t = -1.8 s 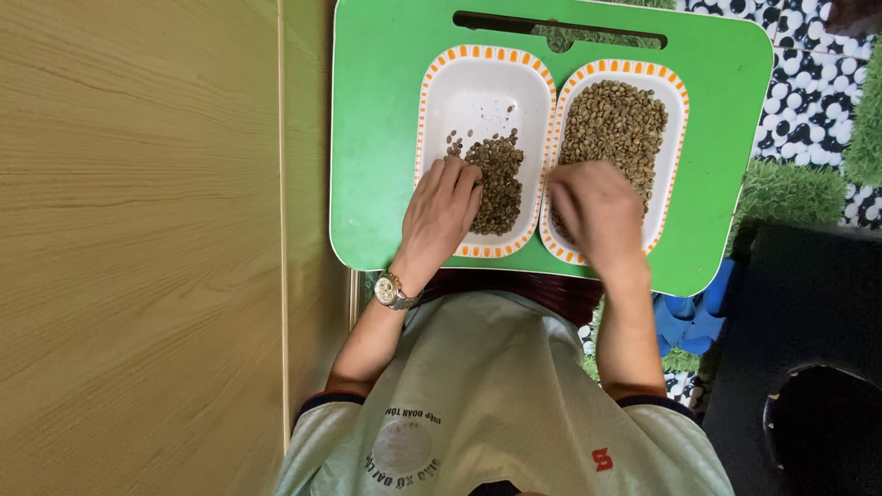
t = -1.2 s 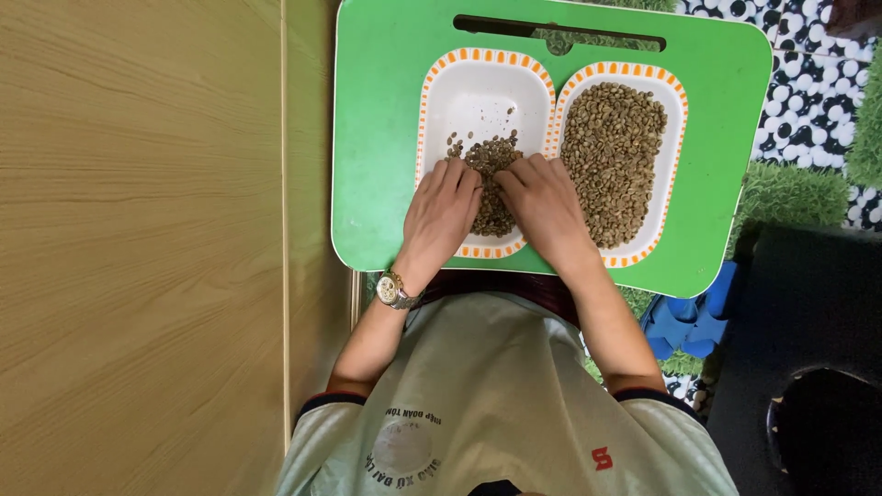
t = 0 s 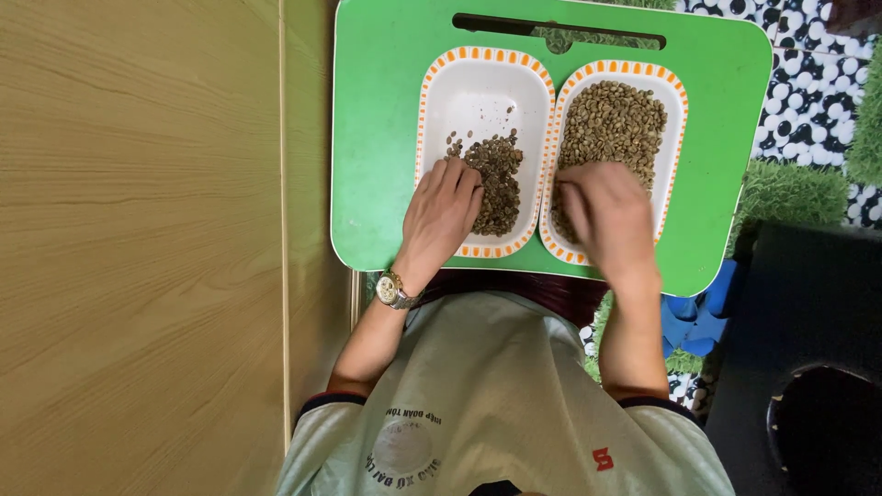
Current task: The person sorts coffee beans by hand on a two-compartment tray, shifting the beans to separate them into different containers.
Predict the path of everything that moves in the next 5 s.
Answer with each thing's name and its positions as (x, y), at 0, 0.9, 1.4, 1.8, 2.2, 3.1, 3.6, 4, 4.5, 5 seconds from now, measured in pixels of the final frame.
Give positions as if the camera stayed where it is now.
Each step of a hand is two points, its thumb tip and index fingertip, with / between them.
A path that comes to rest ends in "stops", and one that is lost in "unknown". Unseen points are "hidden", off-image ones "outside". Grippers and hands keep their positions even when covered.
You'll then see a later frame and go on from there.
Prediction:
pinch of coffee beans: hidden (494, 187) (539, 188) hidden hidden hidden hidden hidden hidden hidden
pinch of coffee beans: hidden hidden hidden hidden (494, 185) (512, 189) (562, 184) hidden hidden hidden
pinch of coffee beans: hidden hidden hidden hidden hidden hidden hidden hidden (495, 189) (560, 185)
right hand: (571, 185)/(562, 176) (497, 189)/(500, 185) (540, 190)/(544, 184) (582, 190)/(597, 181) (496, 195)/(498, 180) (518, 192)/(515, 185) (572, 185)/(566, 179) (502, 193)/(503, 179) (496, 189)/(505, 187) (563, 187)/(563, 182)

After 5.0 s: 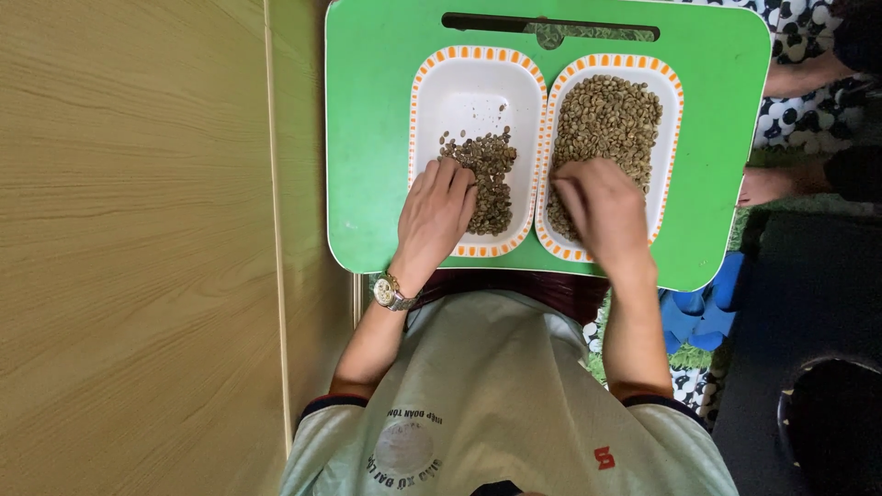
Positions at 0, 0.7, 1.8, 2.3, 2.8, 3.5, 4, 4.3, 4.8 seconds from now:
pinch of coffee beans: hidden hidden (486, 194) (556, 183) hidden hidden hidden hidden hidden
left hand: (475, 183)/(470, 182) (475, 187)/(470, 184) (514, 76)/(530, 50) (464, 151)/(454, 147) (459, 163)/(458, 147) (459, 152)/(454, 158) (460, 185)/(461, 177) (453, 206)/(452, 200) (433, 228)/(431, 220)
right hand: (558, 181)/(558, 176) (504, 193)/(506, 173) (493, 195)/(485, 187) (557, 192)/(564, 182) (504, 180)/(502, 160) (495, 152)/(501, 150) (507, 131)/(511, 121) (508, 103)/(502, 92) (489, 63)/(491, 65)

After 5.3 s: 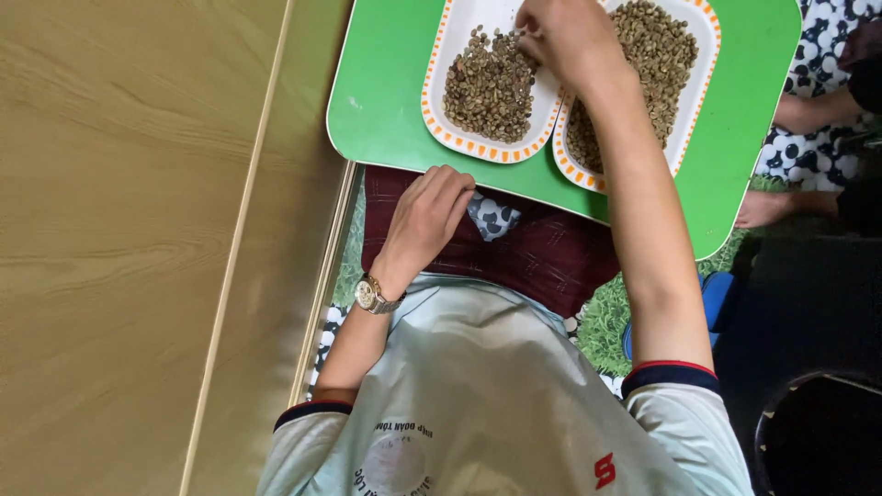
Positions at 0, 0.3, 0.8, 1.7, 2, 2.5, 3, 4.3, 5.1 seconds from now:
left hand: (470, 193)/(470, 187) (472, 193)/(473, 186) (484, 169)/(484, 162) (570, 151)/(582, 137) (489, 125)/(493, 107) (503, 135)/(508, 133) (513, 146)/(515, 145) (585, 188)/(597, 185) (487, 206)/(473, 183)
right hand: (527, 44)/(524, 26) (517, 46)/(514, 38) (516, 52)/(519, 43) (667, 166)/(671, 153) (611, 186)/(613, 172) (608, 195)/(612, 182) (626, 194)/(631, 184) (584, 200)/(592, 190) (575, 200)/(587, 185)

